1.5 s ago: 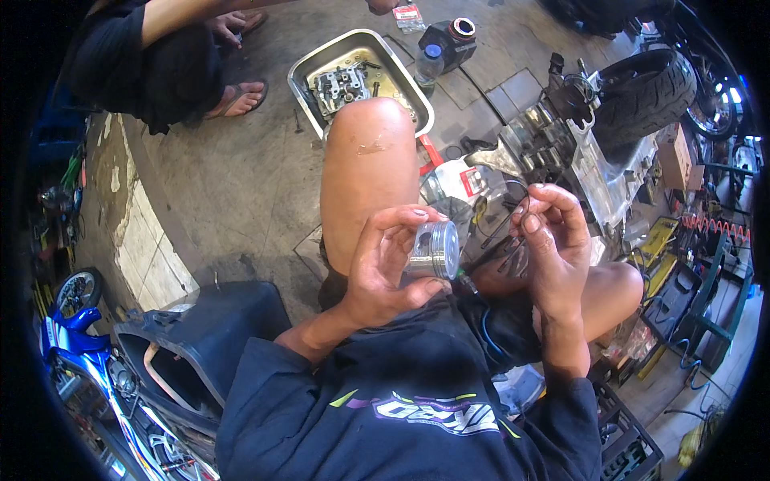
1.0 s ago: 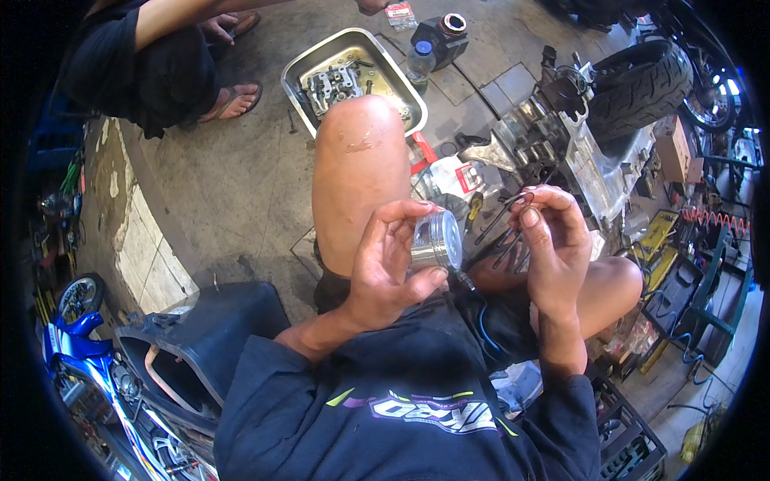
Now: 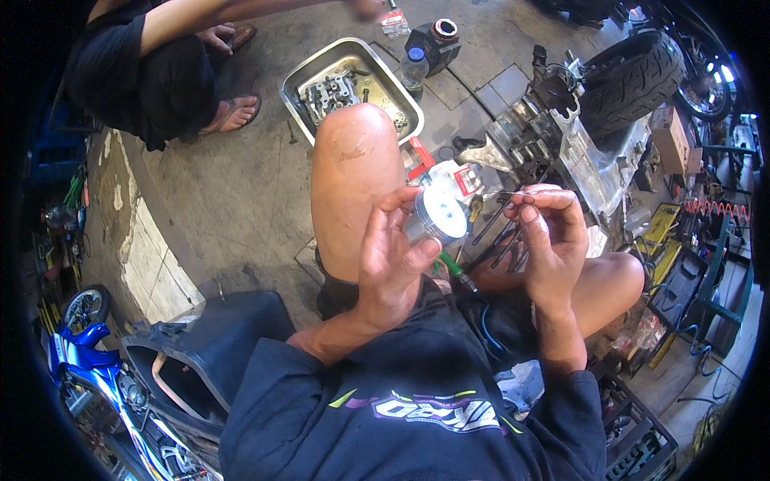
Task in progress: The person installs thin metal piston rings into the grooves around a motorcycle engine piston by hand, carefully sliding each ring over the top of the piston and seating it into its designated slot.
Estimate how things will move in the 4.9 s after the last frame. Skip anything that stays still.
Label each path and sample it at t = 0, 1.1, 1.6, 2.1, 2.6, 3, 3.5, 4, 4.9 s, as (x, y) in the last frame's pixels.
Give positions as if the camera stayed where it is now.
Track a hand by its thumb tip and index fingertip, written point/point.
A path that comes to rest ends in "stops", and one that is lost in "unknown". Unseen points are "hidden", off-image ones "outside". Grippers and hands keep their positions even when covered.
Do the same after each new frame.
silver engine piston: (436, 218) (437, 226) (449, 234) (457, 252) (462, 264) (465, 276) (464, 279) (467, 277) (468, 305)
thin metal piston ring: (511, 195) (538, 203) (550, 190) (539, 207) (539, 218) (533, 243) (541, 239) (513, 253) (515, 257)
left hand: (434, 246)/(414, 183) (448, 261)/(417, 198) (456, 268)/(433, 206) (459, 289)/(448, 222) (456, 304)/(452, 227) (455, 314)/(460, 241) (454, 315)/(461, 244) (458, 313)/(467, 248) (453, 342)/(469, 263)
right hand: (521, 210)/(529, 196) (542, 206)/(551, 186) (558, 202)/(564, 189) (549, 221)/(554, 204) (530, 257)/(531, 241) (543, 235)/(576, 192) (559, 232)/(548, 188) (536, 251)/(512, 235) (518, 254)/(511, 229)

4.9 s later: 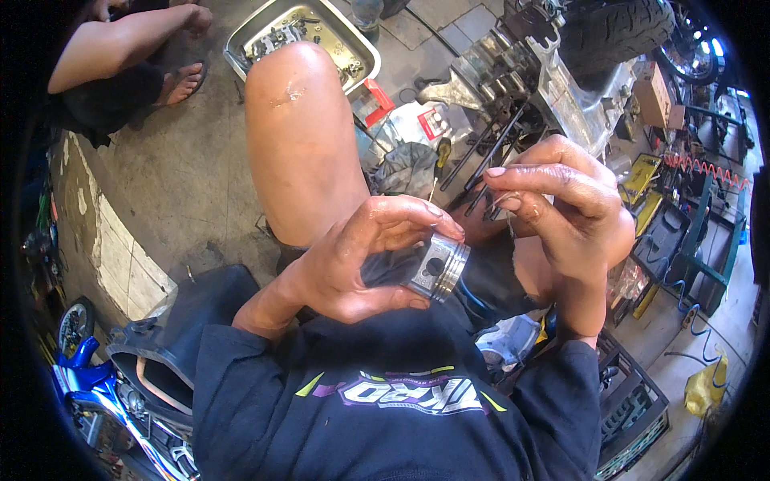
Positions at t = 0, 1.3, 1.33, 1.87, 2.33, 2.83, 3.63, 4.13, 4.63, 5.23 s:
silver engine piston: (439, 268) (454, 280) (455, 280) (460, 291) (461, 291) (463, 295) (464, 297) (463, 300) (458, 304) (460, 294)
thin metal piston ring: (494, 207) (504, 232) (504, 231) (495, 248) (492, 260) (484, 276) (483, 286) (482, 292) (473, 303) (476, 289)
left hand: (425, 312)/(436, 216) (433, 319)/(460, 238) (433, 320)/(461, 239) (437, 328)/(471, 251) (441, 325)/(476, 255) (440, 323)/(478, 266) (441, 324)/(481, 267) (440, 328)/(480, 270) (441, 334)/(476, 284) (444, 321)/(481, 275)
right hand: (498, 202)/(488, 171) (492, 201)/(502, 178) (490, 203)/(502, 182) (474, 223)/(495, 208) (478, 235)/(490, 218) (474, 242)/(480, 238) (473, 249)/(485, 242) (474, 251)/(486, 252) (473, 273)/(484, 282) (494, 277)/(484, 251)

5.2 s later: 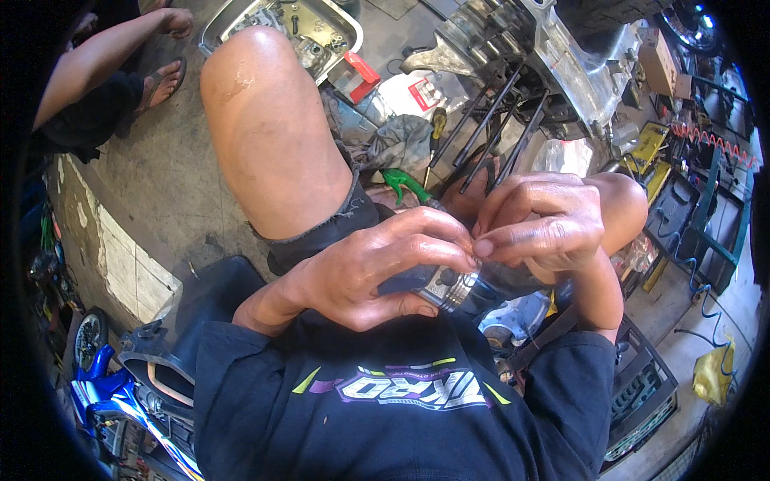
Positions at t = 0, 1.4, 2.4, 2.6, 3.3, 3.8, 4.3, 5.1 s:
silver engine piston: (450, 287) (450, 273) (440, 256) (443, 222) (446, 220) (439, 223) (437, 208) (434, 199)
thin metal piston ring: (466, 284) (472, 250) (455, 258) hidden hidden hidden hidden hidden
left hand: (434, 315)/(472, 266) (440, 316)/(467, 238) (438, 295)/(461, 219) (447, 272)/(449, 182) (448, 240)/(443, 185) (441, 241)/(435, 189) (439, 220)/(429, 175) (441, 224)/(404, 184)
right hand: (488, 267)/(473, 240) (475, 233)/(463, 184) (465, 245)/(460, 214) (483, 246)/(492, 220) (476, 245)/(483, 228) (471, 252)/(480, 237) (468, 231)/(484, 220) (470, 217)/(485, 206)

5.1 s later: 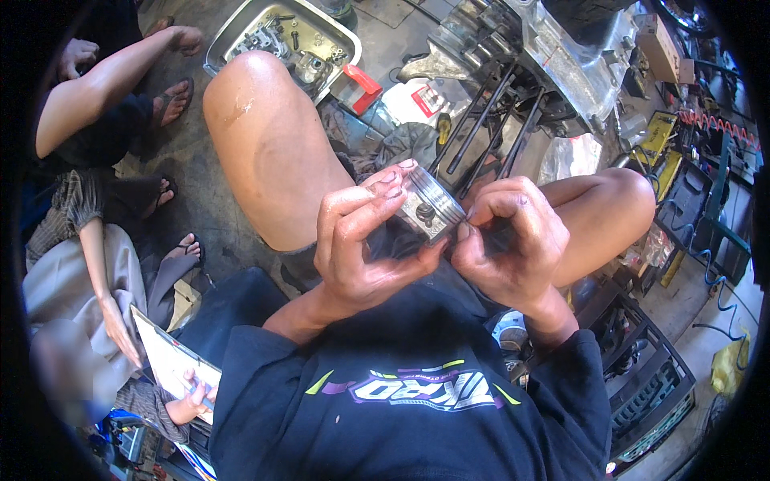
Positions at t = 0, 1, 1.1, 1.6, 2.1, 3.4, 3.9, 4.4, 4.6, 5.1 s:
silver engine piston: (430, 207) (439, 207) (440, 206) (437, 207) (434, 206) (414, 171) (418, 153) (435, 160) stops
left hand: (440, 230)/(398, 194) (459, 245)/(405, 197) (460, 246)/(404, 200) (459, 241)/(401, 200) (455, 238)/(400, 195) (418, 209)/(370, 141) (378, 163)/(403, 129) (405, 174)/(423, 137) (410, 178)/(418, 142) (410, 173)/(420, 143)
right hand: (466, 222)/(478, 211) (468, 229)/(479, 221) (467, 230)/(480, 219) (462, 228)/(478, 219) (462, 229)/(476, 219) (454, 206)/(470, 188) (470, 179)/(485, 165) (483, 174)/(502, 170) (483, 175)/(501, 172) (475, 172)/(494, 168)

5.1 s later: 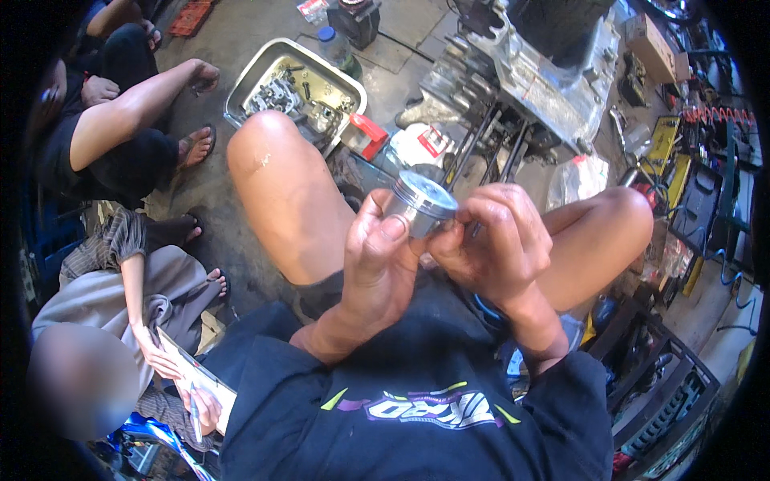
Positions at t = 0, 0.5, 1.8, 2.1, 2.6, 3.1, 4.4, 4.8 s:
silver engine piston: (420, 204) (422, 205) (403, 196) (396, 195) (407, 196) (419, 200) (433, 214) (439, 208)
left hand: (393, 217)/(409, 189) (395, 216)/(415, 189) (344, 203)/(398, 174) (338, 198)/(401, 175) (349, 199)/(409, 176) (374, 210)/(413, 185) (453, 251)/(389, 198) (448, 242)/(387, 202)
right hand: (453, 211)/(467, 206) (445, 217)/(465, 209) (448, 212)/(459, 204) (435, 220)/(454, 205) (433, 226)/(455, 199) (442, 221)/(463, 197) (455, 240)/(467, 211) (463, 238)/(475, 206)

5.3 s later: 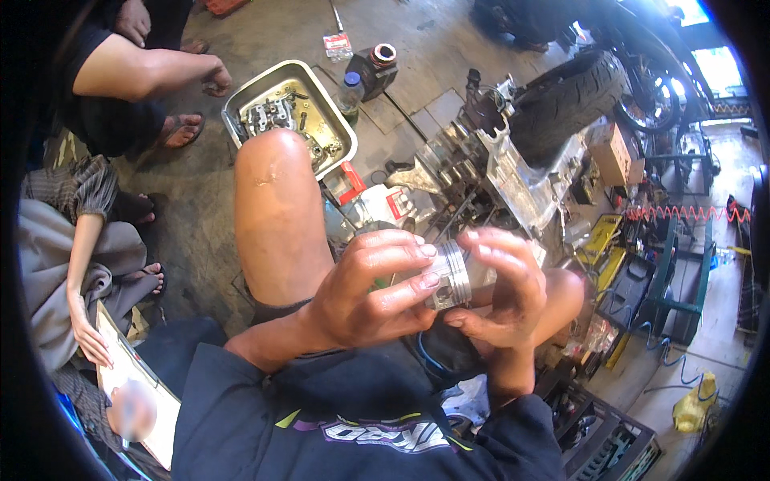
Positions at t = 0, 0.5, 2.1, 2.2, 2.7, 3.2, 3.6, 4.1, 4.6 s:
silver engine piston: (445, 275) (447, 290) (432, 279) (431, 276) (438, 290) (440, 289) (438, 288) (428, 281) (422, 271)
left hand: (432, 293)/(432, 275) (421, 300)/(433, 289) (418, 304)/(423, 251) (416, 302)/(420, 248) (419, 310)/(431, 261) (428, 314)/(431, 275) (424, 311)/(437, 273) (413, 305)/(440, 293) (415, 303)/(419, 251)
right hand: (438, 311)/(467, 250) (446, 312)/(451, 253) (442, 301)/(449, 242) (442, 306)/(448, 244) (443, 311)/(452, 257) (448, 313)/(454, 255) (445, 311)/(451, 255) (440, 308)/(440, 251) (436, 300)/(441, 235)

